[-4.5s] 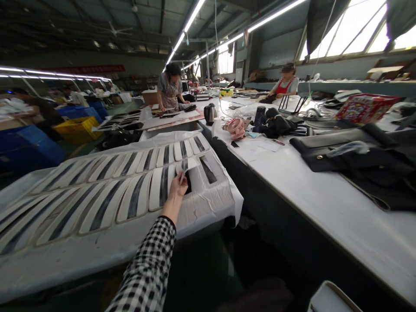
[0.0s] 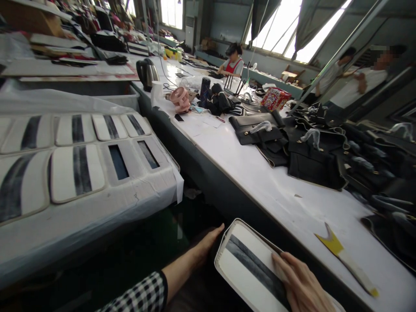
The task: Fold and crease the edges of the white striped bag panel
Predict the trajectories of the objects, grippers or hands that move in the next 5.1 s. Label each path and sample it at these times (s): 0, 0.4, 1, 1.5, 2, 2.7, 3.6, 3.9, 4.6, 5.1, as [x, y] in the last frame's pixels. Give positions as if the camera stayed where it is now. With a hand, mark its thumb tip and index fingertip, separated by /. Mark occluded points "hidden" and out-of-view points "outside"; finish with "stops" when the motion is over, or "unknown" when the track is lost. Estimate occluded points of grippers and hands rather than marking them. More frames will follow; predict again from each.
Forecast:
white panel with dark stripe: [268, 277] [275, 278] [275, 285] [285, 295] [287, 294] [288, 296] [290, 301] [290, 300] [288, 294] [290, 305]
black bag body with piped base: [260, 284] [269, 283] [269, 289] [277, 299] [277, 299] [278, 301] [280, 305] [279, 303] [277, 298] outside
left hand: [224, 224]/[232, 238] [226, 224]/[240, 241] [226, 223]/[239, 237] [228, 225]/[233, 235] [230, 236]/[218, 247] [228, 234]/[222, 247] [234, 230]/[224, 236] [234, 234]/[225, 234] [236, 235]/[224, 232] [234, 239]/[230, 230]
right hand: [292, 283]/[277, 256] [248, 283]/[245, 252] [239, 271]/[231, 244] [235, 263]/[231, 241] [236, 263]/[238, 238] [237, 263]/[238, 238] [236, 265]/[239, 239] [237, 264]/[239, 238] [238, 264]/[241, 235] [251, 278]/[256, 240]

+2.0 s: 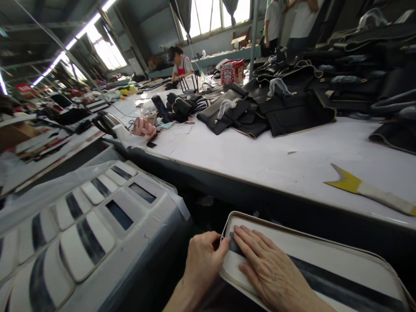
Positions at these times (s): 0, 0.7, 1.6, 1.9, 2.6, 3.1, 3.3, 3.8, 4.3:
white panel with dark stripe: [306, 272] [307, 273] [312, 278] [312, 276] [307, 271] [310, 284] [314, 289] [307, 285] [322, 293]
black bag body with piped base: [299, 281] [303, 283] [307, 287] [305, 284] [300, 278] [306, 301] [309, 311] [305, 307] [320, 310]
left hand: [227, 237]/[221, 254] [225, 236]/[223, 253] [227, 230]/[222, 240] [229, 233]/[224, 237] [234, 232]/[224, 234] [233, 238]/[228, 229] [233, 242]/[234, 231] [245, 258]/[255, 236] [251, 263]/[281, 253]
right hand: [245, 262]/[234, 236] [246, 262]/[234, 236] [247, 264]/[235, 237] [247, 262]/[235, 236] [247, 261]/[235, 232] [254, 276]/[249, 230] [265, 254]/[258, 242] [262, 269]/[259, 255] [313, 252]/[302, 253]

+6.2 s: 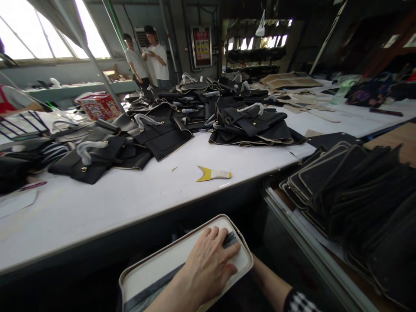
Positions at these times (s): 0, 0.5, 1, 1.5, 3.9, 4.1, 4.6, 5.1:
white panel with dark stripe: [185, 271] [185, 273] [184, 270] [183, 271] [190, 272] [187, 273] [189, 271] [185, 260]
black bag body with piped base: [185, 279] [185, 283] [184, 280] [183, 281] [194, 291] [190, 288] [189, 276] [185, 263]
left hand: [239, 268]/[242, 250] [239, 272]/[242, 251] [236, 270]/[240, 253] [234, 271]/[240, 252] [211, 265]/[214, 264] [181, 245]/[183, 231] [192, 234]/[204, 226] [205, 236]/[211, 224]

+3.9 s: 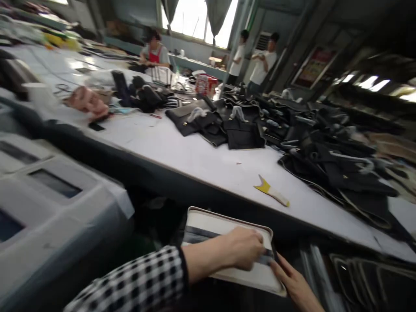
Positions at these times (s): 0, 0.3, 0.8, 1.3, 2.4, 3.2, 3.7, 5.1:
white panel with dark stripe: [228, 247] [229, 246] [230, 246] [233, 236] [227, 247] [219, 248] [214, 249] [225, 249]
black bag body with piped base: [226, 262] [228, 257] [230, 249] [233, 238] [225, 250] [214, 252] [210, 253] [221, 254]
left hand: [258, 259]/[259, 259] [239, 224]/[244, 216] [246, 223]/[256, 226] [253, 234]/[261, 230] [223, 218]/[227, 219] [212, 218]/[214, 215] [202, 221]/[202, 215] [203, 214]/[198, 213]
right hand: [274, 261]/[268, 252] [275, 242]/[269, 234] [265, 208]/[254, 216] unknown

